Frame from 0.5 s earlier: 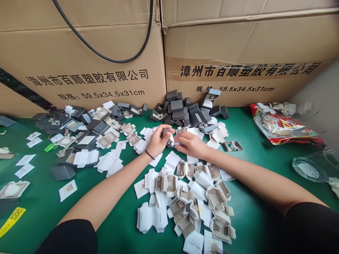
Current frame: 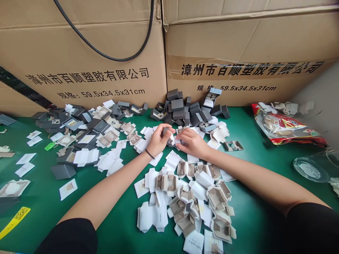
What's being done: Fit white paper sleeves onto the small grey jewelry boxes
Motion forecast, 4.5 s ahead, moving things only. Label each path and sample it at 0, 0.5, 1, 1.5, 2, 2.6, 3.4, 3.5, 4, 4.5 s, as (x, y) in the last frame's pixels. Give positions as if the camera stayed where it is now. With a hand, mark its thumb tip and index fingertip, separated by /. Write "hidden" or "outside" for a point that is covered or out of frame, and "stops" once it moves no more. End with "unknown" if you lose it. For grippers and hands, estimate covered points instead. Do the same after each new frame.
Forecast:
small grey jewelry box: (167, 133) (172, 137) (171, 137) (171, 135) (171, 135) (172, 135) (181, 127) (179, 127) (177, 131) (179, 131)
white paper sleeve: (172, 140) (178, 142) (178, 142) (178, 142) hidden hidden (183, 133) (179, 132) (175, 134) (178, 135)
left hand: (170, 131)/(170, 128) (176, 140)/(176, 132) (177, 140)/(176, 132) (176, 138)/(176, 132) (176, 139)/(176, 132) (178, 142)/(178, 130) (180, 135)/(179, 129) (176, 131)/(178, 130) (178, 134)/(176, 132) (180, 135)/(177, 131)
right hand: (177, 144)/(175, 142) (175, 148)/(175, 137) (176, 148)/(173, 140) (176, 146)/(174, 144) (176, 147)/(175, 145) (176, 147)/(176, 145) (182, 135)/(181, 131) (181, 135)/(178, 131) (180, 135)/(176, 133) (179, 135)/(179, 135)

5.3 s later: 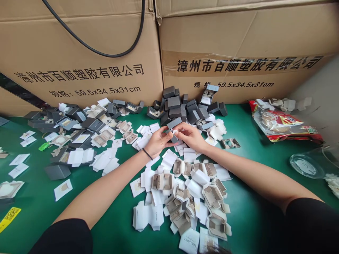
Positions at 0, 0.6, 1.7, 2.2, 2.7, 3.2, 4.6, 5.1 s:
left hand: (174, 133)/(173, 130) (174, 131)/(174, 129) (176, 136)/(179, 132) (177, 136)/(178, 135) (177, 136)/(179, 131) (173, 133)/(176, 128) (167, 130)/(175, 134) (168, 130)/(173, 132)
right hand: (175, 133)/(175, 134) (175, 133)/(174, 130) (176, 132)/(176, 131) (178, 131)/(177, 133) (177, 130)/(178, 130) (178, 131)/(178, 129) (172, 147)/(169, 130) (173, 141)/(171, 129)

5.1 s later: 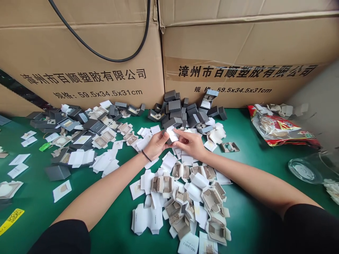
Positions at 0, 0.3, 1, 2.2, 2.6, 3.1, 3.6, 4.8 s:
small grey jewelry box: (172, 131) (170, 133) (171, 135) (179, 141) (181, 135) (213, 107) (203, 118) hidden
left hand: (169, 133)/(174, 134) (167, 134)/(173, 135) (171, 134)/(173, 136) (171, 144)/(176, 129) (175, 144)/(176, 122) (202, 110)/(211, 95) (190, 114)/(199, 105) (187, 165)/(190, 149)
right hand: (174, 143)/(172, 132) (174, 144)/(171, 133) (174, 146)/(169, 134) (178, 139)/(182, 139) (177, 145)/(172, 130) (213, 122)/(211, 114) (224, 101)/(222, 97) (193, 128)/(200, 105)

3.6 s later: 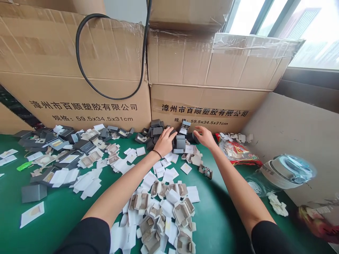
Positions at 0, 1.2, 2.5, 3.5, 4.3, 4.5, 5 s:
grey jewelry box with yellowish lid lining: hidden hidden (173, 157) (166, 157) (162, 156) stops
left hand: (170, 140)/(177, 133) (165, 184)/(169, 170) (156, 156)/(156, 162) (164, 156)/(166, 154) (157, 153)/(166, 154) (157, 153)/(165, 154) (155, 152)/(163, 152)
right hand: (195, 131)/(195, 128) (173, 152)/(178, 133) (179, 149)/(178, 144) (164, 171)/(162, 157) (192, 134)/(192, 134) (178, 134)/(180, 135) (181, 149)/(185, 149)

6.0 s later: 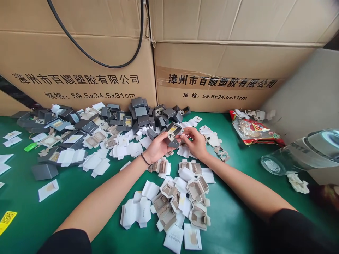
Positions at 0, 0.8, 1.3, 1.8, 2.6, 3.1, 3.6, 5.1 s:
grey jewelry box with yellowish lid lining: (173, 135) (177, 138) (178, 139) (177, 139) (173, 139) (174, 138) (178, 139) (163, 136)
white paper sleeve: hidden hidden hidden hidden (172, 139) (173, 139) hidden (163, 135)
left hand: (168, 133)/(175, 132) (176, 138)/(178, 132) (176, 138)/(179, 132) (176, 138)/(179, 132) (169, 133)/(173, 134) (169, 133)/(174, 134) (177, 138)/(180, 134) (159, 129)/(170, 132)
right hand: (183, 136)/(183, 131) (180, 141)/(178, 142) (178, 143)/(175, 144) (178, 143)/(175, 145) (182, 145)/(170, 143) (180, 140)/(175, 135) (176, 142)/(182, 144) (175, 147)/(175, 144)

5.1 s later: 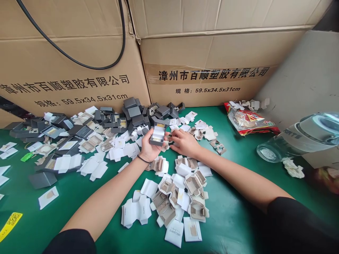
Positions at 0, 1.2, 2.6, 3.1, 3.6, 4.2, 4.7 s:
grey jewelry box with yellowish lid lining: (158, 135) (159, 134) (163, 136) (176, 144) (163, 135) stops
white paper sleeve: (158, 134) (159, 133) (163, 134) (175, 144) (163, 135) stops
left hand: (153, 129)/(164, 130) (154, 129)/(164, 130) (158, 129)/(170, 131) (169, 137)/(180, 137) (159, 129)/(167, 127) (158, 129)/(169, 128) (159, 130)/(170, 129)
right hand: (171, 145)/(171, 141) (169, 148)/(167, 139) (187, 124)/(185, 115) (190, 126)/(187, 125) (174, 136)/(172, 135) (182, 129)/(185, 141) (176, 136)/(173, 135)

